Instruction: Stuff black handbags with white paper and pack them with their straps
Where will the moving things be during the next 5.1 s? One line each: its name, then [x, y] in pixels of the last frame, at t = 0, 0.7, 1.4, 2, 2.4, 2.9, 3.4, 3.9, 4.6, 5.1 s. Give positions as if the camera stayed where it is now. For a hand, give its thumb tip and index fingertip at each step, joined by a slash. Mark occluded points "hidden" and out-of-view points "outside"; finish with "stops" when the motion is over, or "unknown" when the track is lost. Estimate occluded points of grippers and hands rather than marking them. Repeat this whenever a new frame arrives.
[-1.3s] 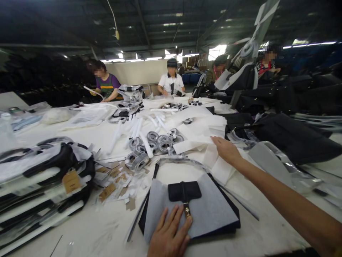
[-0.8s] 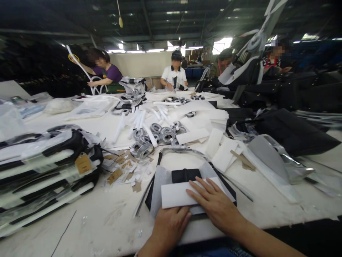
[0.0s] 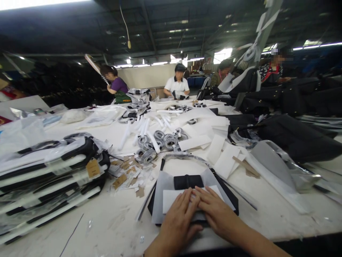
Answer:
white rectangular foam pad: [190, 199] [193, 197] hidden hidden [195, 196] [194, 193] [194, 197] [195, 196] [195, 199] [186, 191]
white foam tube: [153, 141] [153, 141] [153, 141] [158, 139] [180, 150] [212, 231] hidden hidden hidden [211, 199]
left hand: [201, 227]/[200, 198] [189, 210]/[199, 201] unknown
right hand: [207, 213]/[188, 200] [249, 169]/[245, 167] [167, 133]/[168, 130] [150, 133]/[152, 132] [196, 157]/[191, 147] [223, 237]/[210, 229] [218, 234]/[204, 226] [223, 213]/[210, 203] [232, 212]/[223, 202] [232, 197]/[220, 191]

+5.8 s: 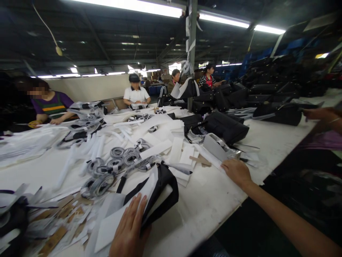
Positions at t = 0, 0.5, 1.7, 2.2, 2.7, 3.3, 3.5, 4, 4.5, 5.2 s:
black handbag with white tissue wrap: [140, 207] [131, 206] [132, 204] [146, 206] [149, 208] [145, 216] stops
white rectangular foam pad: [127, 216] [113, 217] [109, 219] [139, 209] [145, 213] [142, 221] [142, 221] [143, 221] stops
white foam tube: [159, 202] [145, 201] [144, 200] hidden hidden hidden hidden hidden hidden hidden
translucent wrapping strip: [220, 168] [196, 254] [180, 224] [162, 191] [151, 171] [152, 175] [152, 184] [161, 208] [162, 194] [157, 182]
left hand: [139, 220]/[143, 199] [135, 215]/[131, 194] [132, 218]/[129, 195] [151, 216]/[159, 200] [159, 220]/[164, 206] [159, 229]/[162, 213] [158, 229]/[162, 214] [162, 228]/[162, 217] [160, 226]/[161, 218] [159, 226]/[162, 213]
right hand: [223, 163]/[222, 165] [195, 228]/[193, 225] [153, 182]/[150, 176] [167, 236]/[163, 240] [149, 171]/[151, 167] [146, 169]/[149, 168] [151, 187]/[151, 187] [174, 232]/[160, 217] [157, 195]/[154, 189] [149, 178]/[154, 181]

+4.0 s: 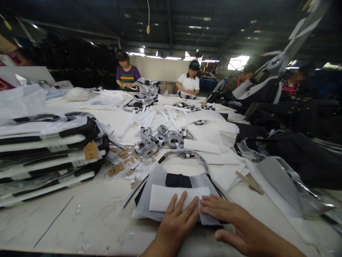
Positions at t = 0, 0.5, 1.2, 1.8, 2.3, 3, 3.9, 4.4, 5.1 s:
translucent wrapping strip: [205, 201] [200, 188] [195, 174] [194, 171] [191, 164] [194, 163] [194, 162] [203, 188] [207, 197]
left hand: [197, 218]/[199, 209] [196, 215]/[198, 209] [195, 214]/[202, 206] [196, 212]/[202, 203] [196, 212]/[202, 204] [196, 215]/[203, 204] [198, 208]/[203, 203] [196, 217]/[203, 204] [195, 220]/[209, 213]
right hand: [215, 232]/[201, 208] [195, 186]/[191, 178] [190, 166]/[191, 171] [190, 164]/[192, 168] [191, 156]/[188, 156] [195, 154]/[193, 156] [195, 153]/[191, 152] [209, 190]/[203, 190] [221, 224]/[208, 214]

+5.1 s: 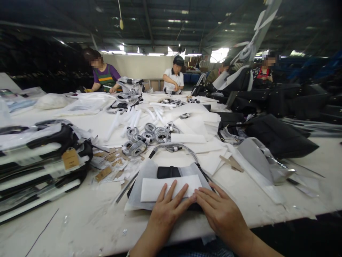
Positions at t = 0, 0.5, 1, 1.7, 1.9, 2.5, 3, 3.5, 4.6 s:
translucent wrapping strip: [192, 182] [191, 179] [194, 187] [194, 184] [195, 185] [194, 184] [205, 232] [208, 243] [193, 186]
left hand: [183, 205]/[195, 196] [187, 206]/[194, 198] [187, 208]/[194, 201] [187, 209]/[195, 199] [186, 207]/[194, 195] [186, 209]/[196, 201] [187, 210]/[196, 200] [188, 211]/[197, 202] [189, 206]/[192, 195]
right hand: [204, 202]/[193, 197] [189, 175]/[176, 173] [194, 174]/[187, 176] [207, 211]/[198, 195] [208, 205]/[199, 193] [216, 240]/[206, 227] outside/[204, 251] outside/[204, 255] [190, 183]/[191, 185]

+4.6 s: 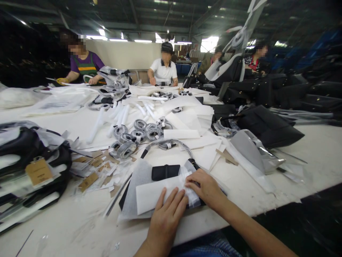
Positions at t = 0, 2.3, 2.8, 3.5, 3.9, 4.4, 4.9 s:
right hand: [186, 183]/[187, 185] [295, 144]/[289, 147] [307, 173]/[295, 173] [289, 201]/[274, 195] [210, 208]/[212, 205] [187, 189]/[191, 181] [187, 189]/[189, 178]

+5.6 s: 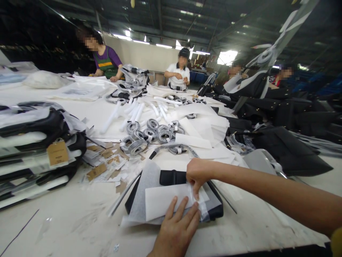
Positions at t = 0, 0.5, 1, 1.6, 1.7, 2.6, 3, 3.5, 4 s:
black handbag with white tissue wrap: [173, 196] [173, 196] [173, 196] [178, 194] [178, 194] [177, 193] [178, 193] [177, 188] [168, 186]
white rectangular foam pad: [176, 201] [177, 201] [177, 201] [178, 197] [178, 195] [175, 192] [176, 192] [176, 186] [171, 184]
left hand: [198, 223]/[200, 213] [198, 223]/[201, 214] [200, 224]/[202, 214] [180, 223]/[191, 213] [169, 213]/[180, 204] [150, 213]/[166, 199] [153, 226]/[168, 200] [149, 213]/[170, 197] [143, 207]/[166, 194]
right hand: [195, 196]/[196, 182] [190, 169]/[186, 162] [188, 182]/[182, 172] [206, 216]/[201, 198] [205, 215]/[201, 198] [191, 251]/[183, 235] [170, 256]/[169, 244] outside/[167, 219] [206, 240]/[197, 241]

